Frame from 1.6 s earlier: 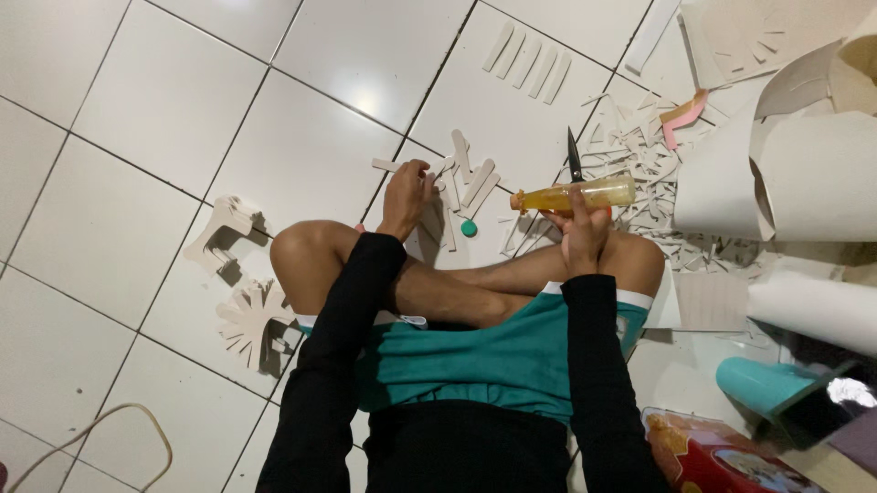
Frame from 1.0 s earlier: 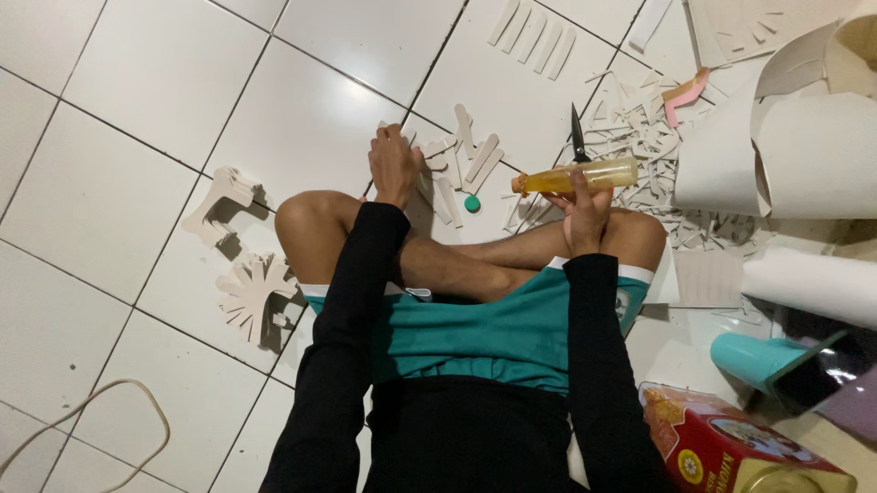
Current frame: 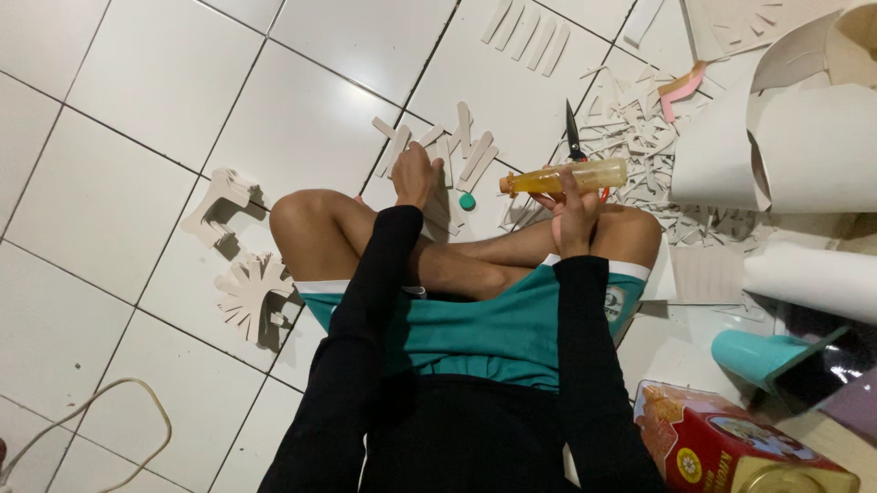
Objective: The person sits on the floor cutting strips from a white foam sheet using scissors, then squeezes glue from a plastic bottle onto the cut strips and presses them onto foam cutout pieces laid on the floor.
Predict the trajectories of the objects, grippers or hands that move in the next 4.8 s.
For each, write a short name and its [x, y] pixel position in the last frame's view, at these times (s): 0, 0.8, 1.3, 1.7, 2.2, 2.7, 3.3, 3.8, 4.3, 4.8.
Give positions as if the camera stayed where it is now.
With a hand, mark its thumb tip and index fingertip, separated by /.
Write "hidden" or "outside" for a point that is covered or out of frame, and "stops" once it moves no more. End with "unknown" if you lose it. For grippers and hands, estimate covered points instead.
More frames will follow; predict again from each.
plastic bottle of yellow glue: [566, 178] [590, 204] [592, 219] [592, 218] [601, 212] [637, 176] [575, 185] [568, 174] [563, 164] [552, 183]
white foam strip: hidden [479, 194] [488, 222] [490, 225] [485, 208] [471, 125] [482, 8] stops
left hand: [446, 151]/[424, 149] [480, 194]/[474, 174] [490, 219]/[494, 194] [496, 222]/[500, 193] [486, 207]/[486, 183] [467, 129]/[462, 108] [463, 12]/[462, 3] [457, 64]/[451, 43] [421, 162]/[415, 147] [437, 159]/[431, 147]
right hand: [566, 158]/[561, 153] [555, 208]/[593, 176] [549, 219]/[591, 186] [551, 218]/[598, 187] [563, 208]/[611, 180] [628, 170]/[644, 152] [581, 180]/[576, 172] [574, 166]/[566, 163] [568, 145]/[555, 141] [558, 162]/[550, 153]

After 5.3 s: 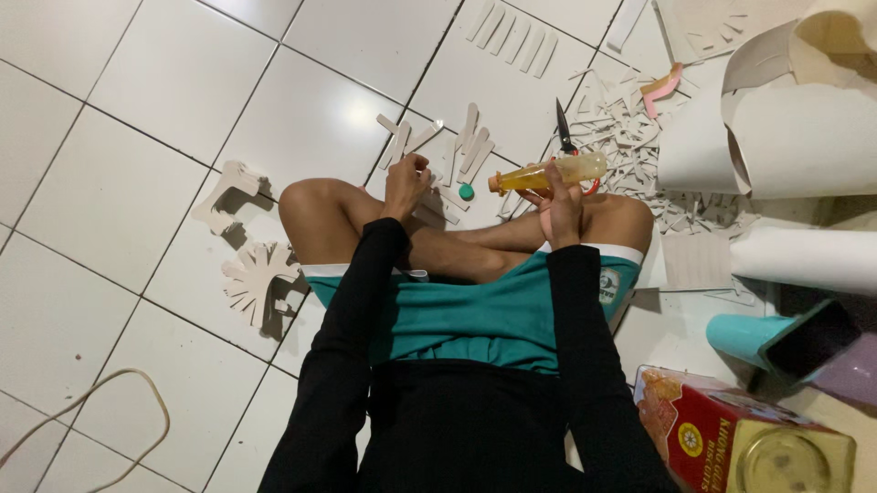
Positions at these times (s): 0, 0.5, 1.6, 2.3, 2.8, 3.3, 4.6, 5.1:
plastic bottle of yellow glue: [548, 174] [551, 171] [621, 276] [545, 225] [442, 195] [438, 175] [570, 164] [569, 163]
red and gold biscuit tin: [737, 435] [737, 435] [753, 443] [768, 150] outside outside hidden hidden
white foam strip with a rounded end: [470, 122] [470, 122] [470, 122] [470, 122] [470, 122] [470, 122] [470, 122] [442, 123]
left hand: [434, 161]/[429, 154] [464, 170]/[462, 158] [638, 297]/[641, 290] [573, 236]/[557, 229] [469, 192]/[462, 200] [463, 171]/[459, 178] [480, 139]/[465, 128] [446, 138]/[434, 124]
right hand: [552, 153]/[543, 149] [564, 149]/[551, 142] [693, 422]/[756, 443] [715, 228]/[760, 217] [628, 0]/outside outside [578, 148]/[560, 142] [576, 147]/[561, 142]

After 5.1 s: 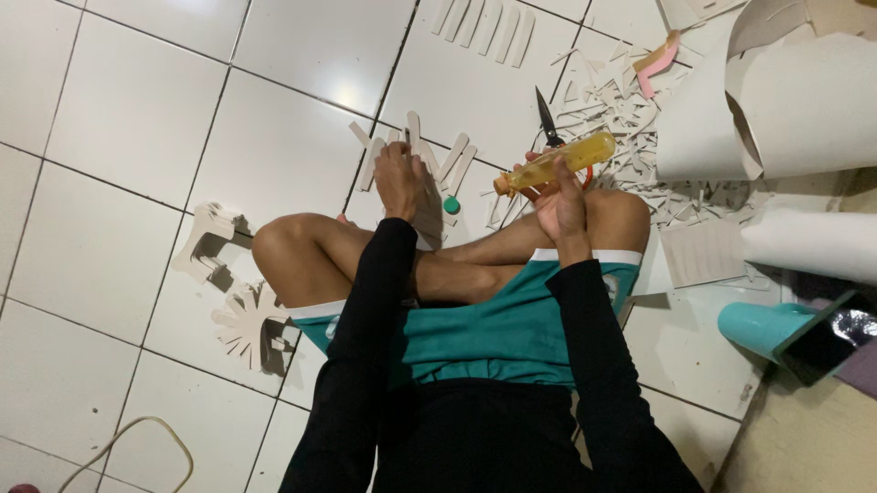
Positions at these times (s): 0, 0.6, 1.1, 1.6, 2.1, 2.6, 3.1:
plastic bottle of yellow glue: [556, 163] [555, 163] [580, 179] [579, 221] [579, 229] [588, 202] [561, 174]
white foam strip: [462, 168] [465, 163] [469, 175] [477, 220] [476, 217] [484, 215] [428, 28]
left hand: [422, 145]/[408, 132] [473, 161]/[464, 142] [467, 171]/[468, 162] [477, 217]/[482, 191] [474, 220]/[478, 192] [484, 219]/[487, 191] [422, 34]/[411, 16]
right hand: [562, 147]/[546, 139] [561, 146]/[542, 137] [562, 174]/[569, 151] [540, 218]/[569, 186] [536, 223]/[570, 196] [544, 194]/[579, 168] [559, 162]/[559, 156]

